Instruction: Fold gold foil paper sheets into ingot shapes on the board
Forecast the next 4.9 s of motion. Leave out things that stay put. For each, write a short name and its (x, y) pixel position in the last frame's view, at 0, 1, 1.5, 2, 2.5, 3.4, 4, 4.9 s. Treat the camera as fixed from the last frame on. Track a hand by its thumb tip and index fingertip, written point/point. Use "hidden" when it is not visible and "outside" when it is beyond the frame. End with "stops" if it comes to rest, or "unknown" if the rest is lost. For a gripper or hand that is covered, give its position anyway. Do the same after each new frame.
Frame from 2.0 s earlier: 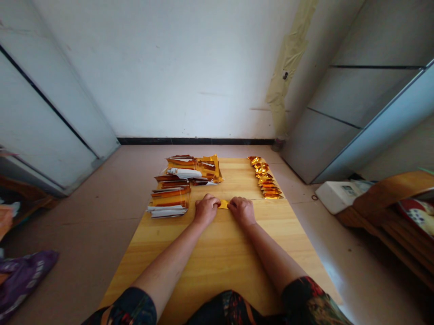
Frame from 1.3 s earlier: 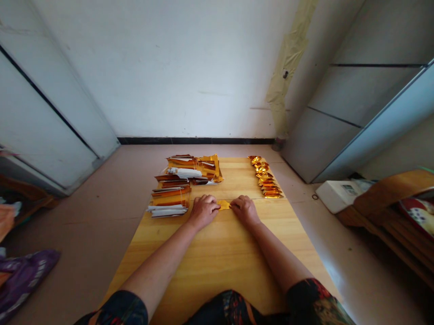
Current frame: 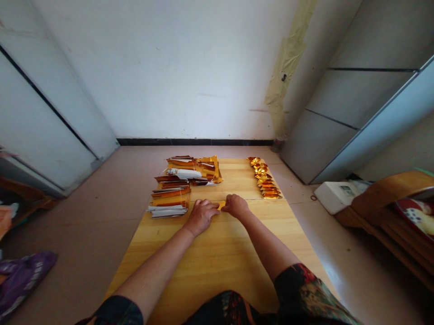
left hand: (216, 213)/(221, 214) (215, 210)/(222, 204) (216, 209)/(222, 208) (215, 212)/(218, 214) (212, 213)/(218, 215) (212, 213)/(217, 213) (212, 210)/(213, 208) (210, 211)/(213, 208)
right hand: (223, 209)/(227, 205) (230, 209)/(227, 205) (230, 208)/(226, 204) (223, 209)/(227, 204) (232, 208)/(228, 205) (224, 207)/(220, 206) (219, 211)/(220, 206) (226, 208)/(221, 205)

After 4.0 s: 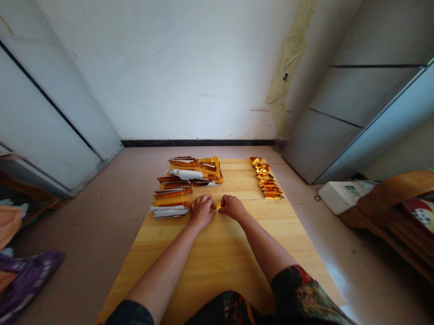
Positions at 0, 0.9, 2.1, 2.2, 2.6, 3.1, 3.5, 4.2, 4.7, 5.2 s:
gold foil paper piece: (218, 207) (219, 207) (229, 205) (231, 205) (233, 204) (232, 204) (232, 202) (225, 200) (226, 196) (220, 197)
left hand: (214, 210)/(214, 208) (211, 211)/(215, 209) (225, 206)/(228, 202) (224, 206)/(228, 202) (226, 206)/(228, 203) (226, 206)/(226, 204) (225, 204)/(226, 205) (220, 204)/(222, 205) (218, 203)/(221, 205) (215, 203)/(220, 193)
right hand: (221, 211)/(221, 207) (227, 208)/(222, 206) (234, 207)/(232, 205) (239, 207)/(236, 205) (243, 207)/(240, 204) (240, 204)/(238, 197) (237, 202)/(236, 196) (229, 201)/(228, 201) (228, 199)/(230, 193) (223, 199)/(222, 196)

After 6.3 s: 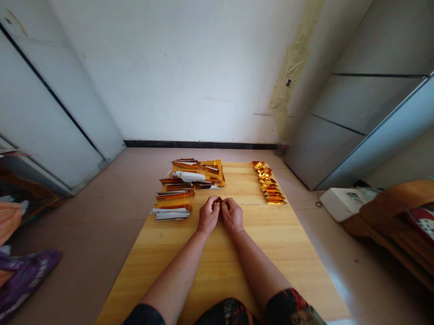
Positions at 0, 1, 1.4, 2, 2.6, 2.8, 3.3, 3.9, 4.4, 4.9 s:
left hand: (217, 203)/(219, 199) (216, 203)/(219, 205) (216, 202)/(219, 205) (220, 206)/(221, 208) (218, 205)/(221, 208) (217, 204)/(219, 209) (216, 203)/(218, 206) (217, 205)/(218, 210) (222, 205)/(220, 203) (223, 207)/(220, 199)

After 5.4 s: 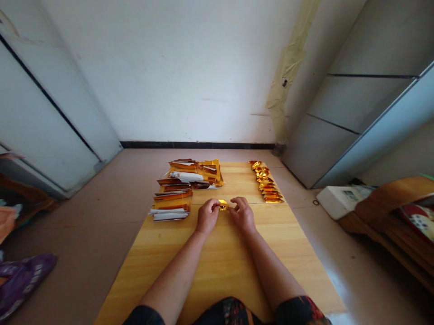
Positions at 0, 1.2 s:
gold foil paper piece: (223, 205) (272, 209)
left hand: (216, 207)/(220, 205) (224, 213)/(223, 202)
right hand: (232, 208)/(230, 202) (275, 209)/(270, 210)

